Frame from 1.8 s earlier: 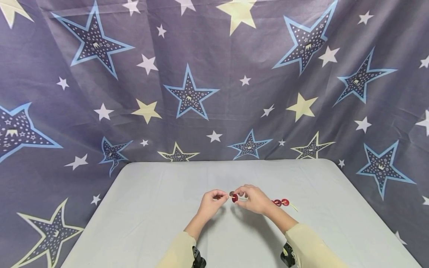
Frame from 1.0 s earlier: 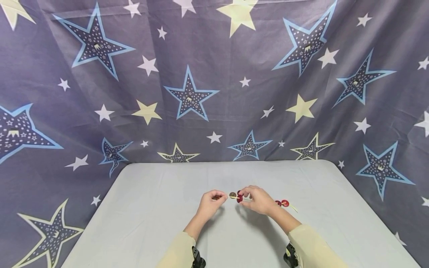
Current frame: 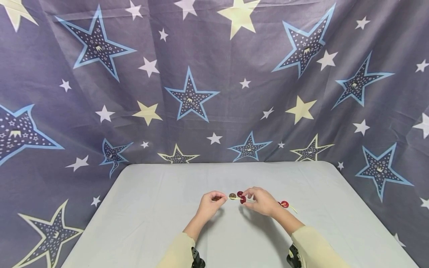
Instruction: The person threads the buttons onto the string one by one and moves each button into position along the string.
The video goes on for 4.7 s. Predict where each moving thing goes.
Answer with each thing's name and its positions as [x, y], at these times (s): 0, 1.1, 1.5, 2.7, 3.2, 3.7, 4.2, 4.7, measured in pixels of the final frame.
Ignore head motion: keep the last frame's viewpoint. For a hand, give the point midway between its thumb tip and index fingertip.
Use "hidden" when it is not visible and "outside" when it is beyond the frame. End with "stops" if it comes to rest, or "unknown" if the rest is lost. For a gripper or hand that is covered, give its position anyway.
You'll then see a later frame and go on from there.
dark red button: [243, 199] [246, 201] [247, 200] [251, 202] [253, 202] [254, 203] [256, 202] [259, 203]
right hand: [239, 199] [242, 200] [243, 200] [247, 201] [248, 202] [250, 203] [252, 203] [255, 204]

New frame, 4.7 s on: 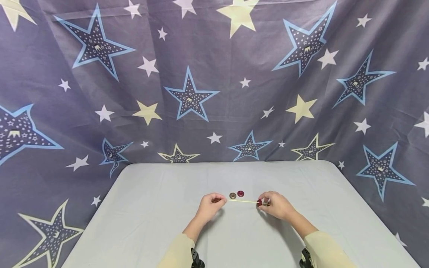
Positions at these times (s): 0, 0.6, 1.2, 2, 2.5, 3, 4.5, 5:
dark red button: [259, 203] [263, 202] [265, 203] [266, 203] [267, 204] [267, 204] hidden [272, 203]
pale yellow string: [253, 202] [253, 202] [254, 202] [253, 203] [254, 204] [254, 205] [247, 202] [240, 200]
left hand: [222, 199] [222, 200] [222, 200] [221, 201] [223, 202] [225, 202] [231, 197] [232, 197]
right hand: [255, 203] [258, 202] [260, 203] [262, 204] [264, 203] [261, 201] [237, 199] [233, 200]

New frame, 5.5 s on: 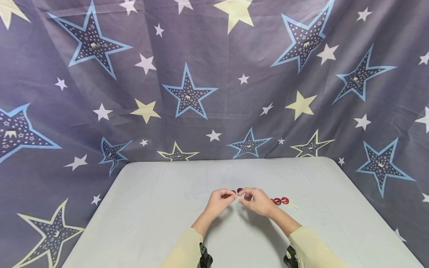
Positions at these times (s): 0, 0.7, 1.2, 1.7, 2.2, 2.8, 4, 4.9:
pale yellow string: [240, 197] [242, 197] [245, 203] [247, 204] stops

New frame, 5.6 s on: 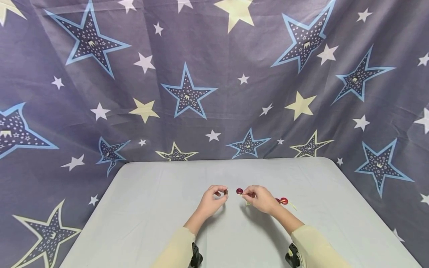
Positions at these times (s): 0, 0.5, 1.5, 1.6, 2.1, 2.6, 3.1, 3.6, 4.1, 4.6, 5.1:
brown button: [226, 192] [228, 192] [234, 195] stops
pale yellow string: [247, 203] [244, 196] [240, 196] [240, 196] [240, 197] [240, 197] [239, 198] [238, 198] [238, 198] [237, 199] [239, 202]
left hand: [223, 192] [225, 192] [229, 193] stops

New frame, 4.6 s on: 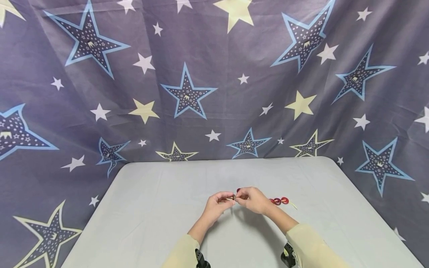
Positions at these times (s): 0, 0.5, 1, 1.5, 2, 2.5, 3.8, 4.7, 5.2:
brown button: [233, 197] [233, 197] [233, 197] [234, 197] [235, 198] [233, 198] [238, 200] [244, 198] [246, 199]
pale yellow string: [237, 199] [240, 202] [240, 202] [241, 202] [241, 201] [241, 201] [245, 201] [249, 200] [251, 200]
right hand: [232, 199] [231, 198] [230, 199] [231, 197] [232, 200] [229, 198] [235, 199] [239, 199] [242, 199]

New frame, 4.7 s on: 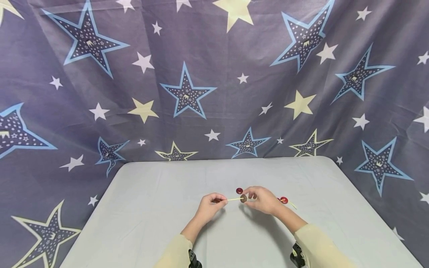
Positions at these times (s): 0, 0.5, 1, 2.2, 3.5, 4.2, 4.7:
brown button: [243, 198] [245, 198] [248, 198] [256, 199] [260, 201] stops
right hand: [239, 198] [241, 198] [244, 198] [251, 199] [257, 200] stops

